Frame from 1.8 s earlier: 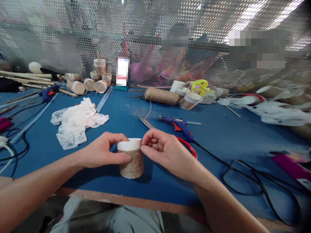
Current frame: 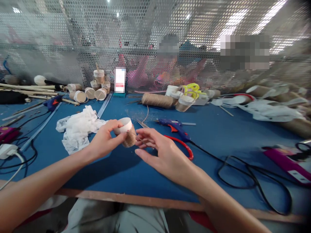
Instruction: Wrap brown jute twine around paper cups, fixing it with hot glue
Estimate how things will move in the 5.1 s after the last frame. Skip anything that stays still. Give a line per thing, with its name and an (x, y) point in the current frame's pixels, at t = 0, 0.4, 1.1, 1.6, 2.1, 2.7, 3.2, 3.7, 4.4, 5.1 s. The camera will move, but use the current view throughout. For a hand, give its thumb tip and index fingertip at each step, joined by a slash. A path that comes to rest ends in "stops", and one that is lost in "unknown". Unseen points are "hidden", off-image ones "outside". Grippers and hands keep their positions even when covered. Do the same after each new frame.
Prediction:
twine-wrapped paper cup: (126, 133) (131, 120) (128, 127) (127, 128) (127, 127) (127, 127) (129, 128) stops
blue hot glue gun: (174, 126) (174, 126) (175, 118) (164, 130) (162, 138) (163, 140) (165, 134) (166, 134) (167, 131) (163, 138)
right hand: (138, 150)/(134, 136) (175, 118)/(175, 122) (176, 120)/(176, 124) (150, 137)/(152, 140) (150, 142)/(153, 142) (151, 142)/(155, 144) (154, 134)/(155, 140) (154, 136)/(157, 141) (158, 138)/(156, 137) (152, 142)/(153, 142)

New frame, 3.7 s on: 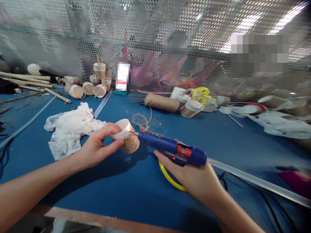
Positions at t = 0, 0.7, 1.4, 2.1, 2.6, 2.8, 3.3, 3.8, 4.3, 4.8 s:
blue hot glue gun: (173, 149) (175, 145) (168, 152) (166, 154) (168, 152) (170, 150) (175, 146) (177, 142) stops
right hand: (157, 149)/(160, 156) (161, 152)/(159, 150) (153, 154)/(155, 154) (152, 155)/(156, 163) (154, 154)/(156, 155) (155, 153)/(156, 154) (160, 149)/(158, 155) (160, 148)/(165, 159) (160, 148)/(160, 154) (161, 149)/(170, 162)

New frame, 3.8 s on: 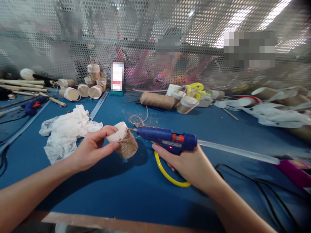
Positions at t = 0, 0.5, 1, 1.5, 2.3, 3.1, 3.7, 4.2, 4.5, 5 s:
twine-wrapped paper cup: (124, 140) (125, 141) (125, 141) (124, 141) (124, 140) (123, 140) (119, 136) (119, 137) (122, 145) (124, 158)
blue hot glue gun: (169, 139) (168, 140) (169, 141) (169, 142) (169, 143) (164, 147) (182, 120) (173, 127) (181, 132) (181, 132)
left hand: (118, 143)/(117, 146) (118, 144)/(117, 146) (118, 144)/(117, 146) (117, 144)/(117, 146) (118, 143)/(117, 145) (119, 143)/(119, 144) (116, 138)/(117, 135) (114, 139)/(117, 136) (117, 145)/(119, 144) (121, 156)/(123, 156)
right hand: (155, 146)/(160, 157) (155, 146)/(155, 152) (156, 146)/(165, 159) (156, 147)/(167, 161) (156, 148)/(161, 159) (151, 153)/(151, 155) (172, 122)/(178, 126) (176, 125)/(180, 132) (137, 144)/(139, 135) (141, 149)/(143, 154)

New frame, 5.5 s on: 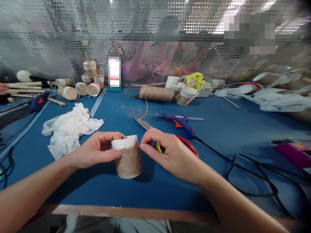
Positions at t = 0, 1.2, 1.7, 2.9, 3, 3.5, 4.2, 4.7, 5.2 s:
twine-wrapped paper cup: (127, 157) (127, 160) (127, 162) (127, 164) (127, 164) (127, 167) (127, 162) (125, 151) (125, 144)
left hand: (122, 153)/(124, 152) (122, 156)/(121, 156) (122, 157)/(121, 158) (119, 157)/(121, 156) (120, 157)/(121, 156) (118, 160)/(117, 161) (125, 163)/(125, 165) (123, 151)/(122, 154) (120, 143)/(117, 147)
right hand: (142, 145)/(143, 149) (143, 148)/(147, 155) (141, 148)/(146, 155) (143, 150)/(147, 155) (143, 151)/(148, 157) (139, 152)/(133, 142) (136, 156)/(138, 159) (145, 135)/(144, 124) unknown

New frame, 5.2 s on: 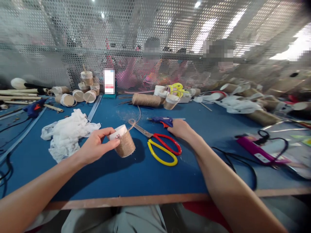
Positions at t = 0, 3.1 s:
twine-wrapped paper cup: (123, 141) (122, 135)

